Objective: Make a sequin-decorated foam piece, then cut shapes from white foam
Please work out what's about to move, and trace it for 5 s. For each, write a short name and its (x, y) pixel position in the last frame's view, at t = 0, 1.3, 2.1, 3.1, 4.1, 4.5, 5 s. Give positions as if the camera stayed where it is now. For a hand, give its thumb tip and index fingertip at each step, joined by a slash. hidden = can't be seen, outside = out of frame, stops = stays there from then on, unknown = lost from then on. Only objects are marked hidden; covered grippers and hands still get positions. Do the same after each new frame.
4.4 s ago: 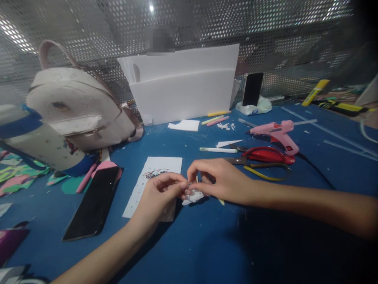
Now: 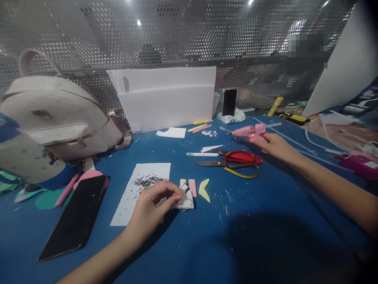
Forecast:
pink hot glue gun: (253, 133) (228, 174) (224, 177) (233, 216) (230, 224) stops
right hand: (250, 141)/(250, 141) (228, 184)/(242, 195) (226, 186)/(230, 196) (244, 220)/(228, 211) (238, 211)/(228, 209) stops

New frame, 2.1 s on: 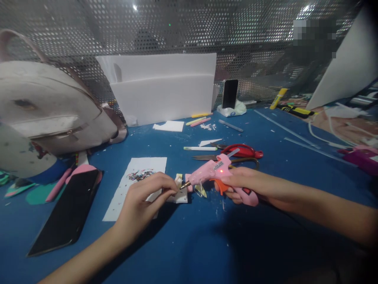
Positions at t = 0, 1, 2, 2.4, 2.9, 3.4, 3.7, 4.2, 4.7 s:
pink hot glue gun: (220, 172) (228, 215) (225, 224) (225, 224) (225, 223) (227, 226) (229, 224) (232, 204) (233, 152)
right hand: (222, 181)/(227, 192) (240, 218)/(224, 207) (234, 208)/(224, 205) (236, 209)/(224, 205) (235, 210)/(225, 204) (238, 213)/(225, 207) (242, 213)/(227, 205) (233, 205)/(229, 202) (243, 157)/(239, 146)

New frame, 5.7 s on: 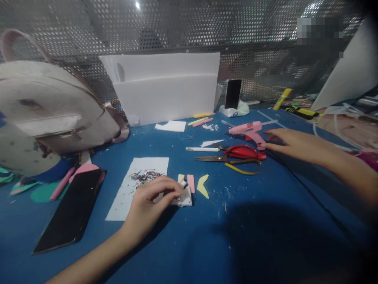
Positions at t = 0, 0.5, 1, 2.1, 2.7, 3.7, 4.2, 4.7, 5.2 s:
left hand: (179, 190)/(182, 199) (176, 189)/(178, 193) (174, 182)/(174, 187) (175, 184)/(175, 189) (175, 184)/(175, 188) (175, 186)/(175, 189) stops
right hand: (263, 145)/(263, 136) (209, 188)/(210, 187) (186, 192)/(184, 184) (185, 190)/(185, 188) (195, 214)/(198, 216) unknown

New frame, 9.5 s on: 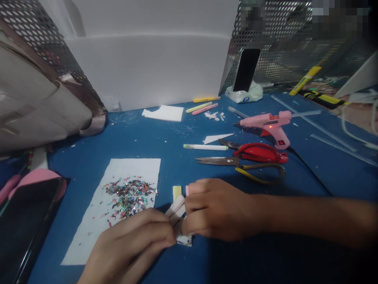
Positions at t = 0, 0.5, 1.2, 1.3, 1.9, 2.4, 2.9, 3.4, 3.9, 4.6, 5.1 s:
left hand: (164, 239)/(174, 244) (162, 240)/(174, 245) (164, 229)/(171, 239) (167, 225)/(169, 239) (168, 223)/(171, 239) stops
right hand: (191, 234)/(183, 232) (195, 239)/(186, 229) (198, 197)/(185, 206) (195, 211)/(186, 215) (196, 253)/(184, 241) (197, 250)/(181, 240) (197, 240)/(182, 234) (198, 209)/(182, 216) (190, 209)/(181, 211) (198, 196)/(186, 200) (198, 199)/(185, 203)

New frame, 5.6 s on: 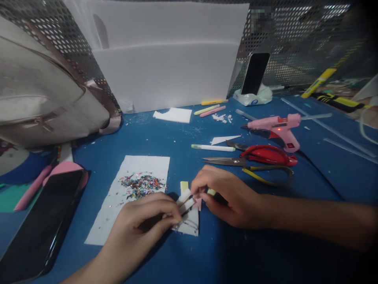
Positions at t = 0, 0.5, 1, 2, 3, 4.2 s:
left hand: (176, 214)/(179, 226) (173, 224)/(185, 231) (173, 226)/(184, 233) (174, 218)/(182, 229) (174, 213)/(179, 227) (176, 214)/(179, 226)
right hand: (204, 197)/(194, 198) (207, 205)/(191, 207) (206, 210)/(190, 212) (207, 209)/(190, 212) (206, 237)/(187, 231) (205, 237)/(185, 225)

